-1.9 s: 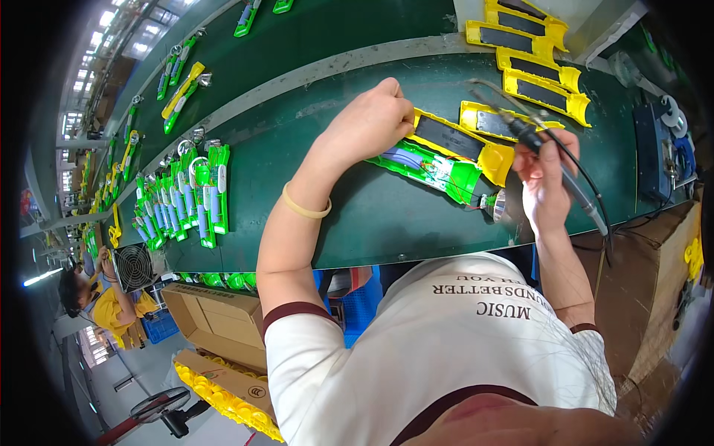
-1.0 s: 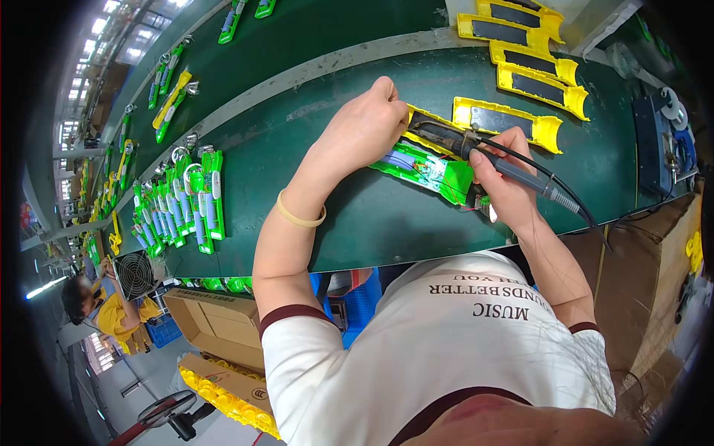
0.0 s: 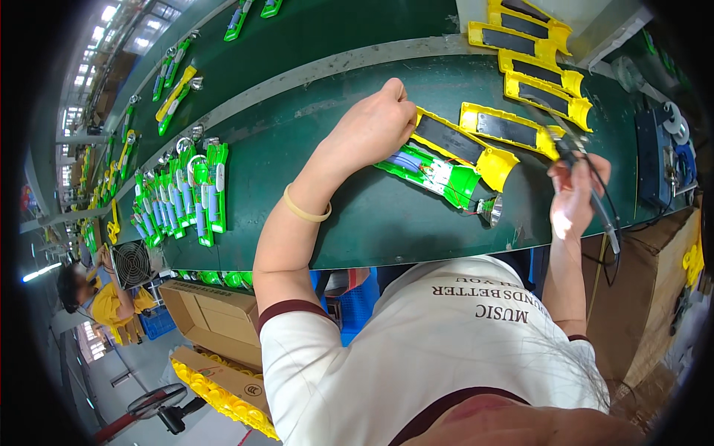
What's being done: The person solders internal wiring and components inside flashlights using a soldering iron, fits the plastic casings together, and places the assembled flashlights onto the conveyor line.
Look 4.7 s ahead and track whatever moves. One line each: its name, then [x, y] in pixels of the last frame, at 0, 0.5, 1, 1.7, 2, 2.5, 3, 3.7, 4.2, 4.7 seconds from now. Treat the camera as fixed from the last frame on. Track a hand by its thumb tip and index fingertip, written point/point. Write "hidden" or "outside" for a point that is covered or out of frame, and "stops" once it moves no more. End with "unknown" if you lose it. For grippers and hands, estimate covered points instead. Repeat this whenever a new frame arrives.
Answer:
yellow flashlight cover with solar panel: [462, 145] [470, 140] [478, 146] [497, 137] [486, 170] outside outside outside [343, 1] [410, 105]
green flashlight body with battery: [430, 173] [430, 173] [430, 173] [430, 173] [447, 191] [337, 12] outside outside [339, 15] [404, 128]
green flashlight body with battery: hidden outside outside outside outside outside outside [532, 152] [508, 162] [500, 162]
left hand: [409, 125]/[405, 121] [412, 123]/[408, 118] [408, 128]/[406, 123] [420, 112]/[425, 95] [403, 196]/[410, 160] [320, 25]/[308, 17] outside [472, 174]/[488, 132] [326, 37]/[307, 20] [373, 136]/[360, 99]
right hand: [579, 162]/[580, 157] [596, 160]/[588, 152] [589, 166]/[581, 156] [588, 162]/[579, 152] [588, 166]/[579, 156] [589, 170]/[582, 160] [590, 176]/[584, 167] [573, 163]/[566, 155] [580, 169]/[572, 156] [589, 155]/[583, 146]

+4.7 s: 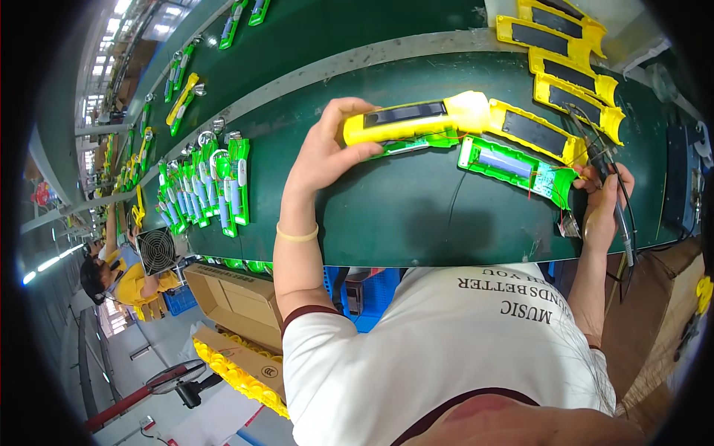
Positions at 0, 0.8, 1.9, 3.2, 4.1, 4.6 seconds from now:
soldering iron with solder feed tube: [605, 169] [611, 170] [594, 170] [545, 187] [553, 175] [598, 205]
yellow flashlight cover with solar panel: [416, 117] [408, 84] [426, 112] [435, 155] [444, 156] [447, 157]
green flashlight body with battery: [408, 144] [406, 121] [435, 198] stops
yellow flashlight cover with solar panel: [535, 134] [537, 136] [556, 114] [563, 117] stops
green flashlight body with battery: [518, 172] [517, 174] [571, 148] [581, 153] stops
left hand: [380, 147]/[366, 107] [404, 146]/[392, 99] [357, 148]/[355, 131] [439, 166]/[439, 161] [444, 164]/[438, 160] [444, 162]/[438, 157]
right hand: [612, 175]/[608, 163] [620, 182]/[618, 168] [614, 194]/[604, 160] [533, 182]/[551, 182] [542, 168]/[557, 168] [607, 203]/[607, 192]

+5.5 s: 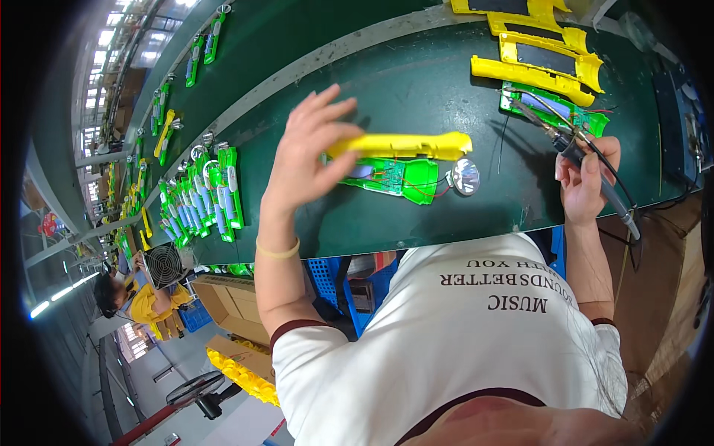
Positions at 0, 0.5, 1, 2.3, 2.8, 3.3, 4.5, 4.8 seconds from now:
soldering iron with solder feed tube: [575, 154] [561, 163] [612, 170] [640, 164] [564, 115] [573, 142] [532, 166] [528, 163]
yellow flashlight cover with solar panel: [402, 146] [308, 3] outside stops
green flashlight body with battery: [385, 176] [309, 17] [289, 13] stops
yellow flashlight cover with solar panel: [530, 79] [530, 79] [530, 79] [472, 96] [459, 104] stops
green flashlight body with battery: [553, 111] [553, 111] [553, 111] [453, 141] [435, 146] [435, 138] stops
left hand: [352, 152]/[355, 133] [304, 39]/[283, 20] [465, 125]/[465, 55] [431, 160]/[428, 120] [412, 166]/[419, 124] [426, 156]/[438, 138] [430, 146]/[426, 139] [426, 144]/[428, 138]
right hand: [591, 156]/[588, 147] [562, 168]/[572, 154] [614, 190]/[619, 163] [654, 173]/[646, 159] [571, 121]/[562, 102] [581, 139]/[581, 133] [525, 163]/[537, 157] [525, 161]/[538, 155]

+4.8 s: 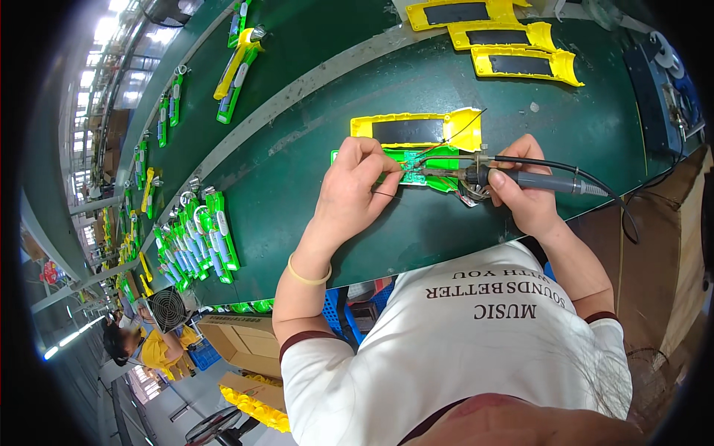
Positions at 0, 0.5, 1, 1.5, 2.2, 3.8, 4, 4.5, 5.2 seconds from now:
soldering iron with solder feed tube: [495, 177] [510, 169] [514, 170] [516, 172] [503, 183] [496, 185] [532, 174] [579, 158] [566, 169]
green flashlight body with battery: [398, 167] [399, 168] [396, 169] [399, 164] [400, 165] [402, 164] [403, 164] [412, 161] [411, 172]
left hand: [392, 174]/[392, 169] [394, 175]/[391, 170] [397, 187]/[385, 165] [390, 193]/[392, 179] [390, 185]/[406, 175] [394, 179]/[404, 172] [394, 179]/[404, 172] [426, 152]/[421, 133] [427, 153]/[431, 143]
right hand: [492, 176]/[506, 166] [517, 164]/[527, 158] [515, 166]/[525, 159] [519, 168]/[528, 161] [501, 180]/[516, 173] [492, 185]/[508, 174] [534, 172]/[542, 163] [590, 156]/[587, 155] [577, 166]/[575, 161]

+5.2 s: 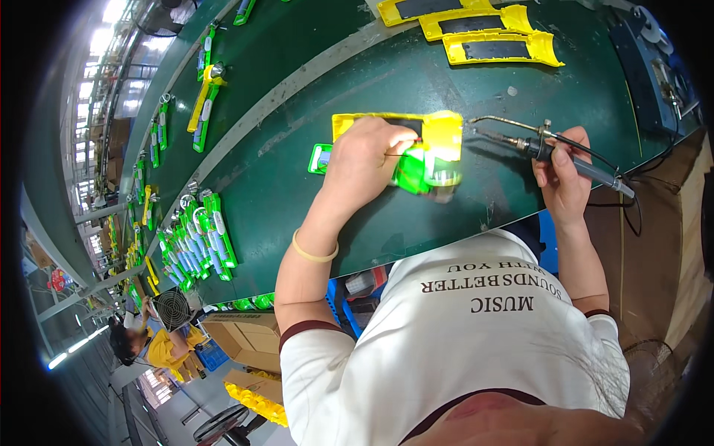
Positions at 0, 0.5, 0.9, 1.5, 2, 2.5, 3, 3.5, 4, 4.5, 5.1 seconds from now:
soldering iron with solder feed tube: [549, 154] [510, 153] [498, 148] [517, 133] [505, 132] [505, 133] [446, 157] [437, 152] [577, 70] [513, 132] [438, 138]
yellow flashlight cover with solar panel: [402, 128] [407, 139] [409, 140] [407, 137] [416, 145] [415, 147] [415, 147] [410, 146] [404, 155] [411, 150] [411, 150]
green flashlight body with battery: [385, 166] [380, 183] stops
yellow flashlight cover with solar panel: [501, 49] [501, 49] [501, 49] [501, 49] [501, 49] [501, 49] [501, 49] [501, 49] [489, 52] [487, 60] [487, 60]
left hand: [405, 146]/[409, 137] [414, 152]/[414, 146] [411, 152]/[414, 148] [406, 154]/[408, 149] [418, 165]/[419, 155] [354, 164]/[356, 153] [367, 147]/[366, 141] [363, 149]/[363, 143] [353, 154]/[351, 152] [357, 149]/[356, 144] [361, 145]/[364, 142]
right hand: [559, 150]/[558, 146] [507, 149]/[523, 141] [494, 148]/[512, 137] [518, 141]/[525, 124] [499, 124]/[500, 112] [506, 135]/[516, 124] [439, 158]/[456, 151] [429, 156]/[447, 149] [594, 64]/[578, 51] [504, 125]/[511, 114] [426, 137]/[450, 130]

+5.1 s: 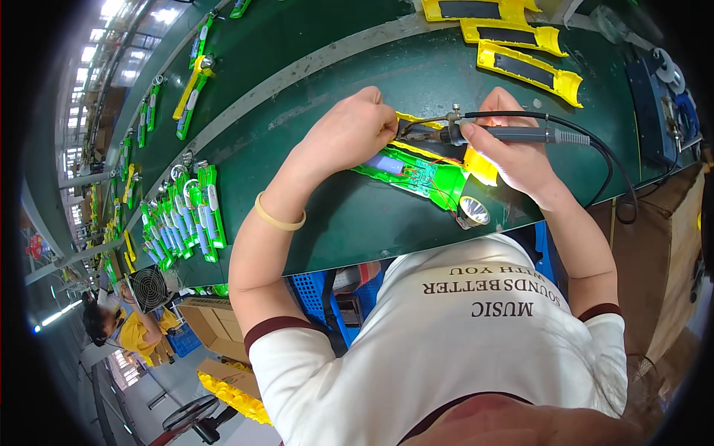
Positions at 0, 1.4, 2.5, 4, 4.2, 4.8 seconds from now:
soldering iron with solder feed tube: [473, 134] [574, 115] [463, 152] [455, 154] [470, 154] [572, 113]
yellow flashlight cover with solar panel: [529, 71] [506, 76] stops
left hand: [387, 130]/[389, 128] [385, 117]/[398, 99] [376, 134]/[378, 130] unknown
right hand: [463, 130]/[483, 128] [594, 111]/[582, 104] [458, 156]/[480, 146] [446, 158]/[471, 144] [462, 155]/[484, 146] [591, 117]/[582, 108]

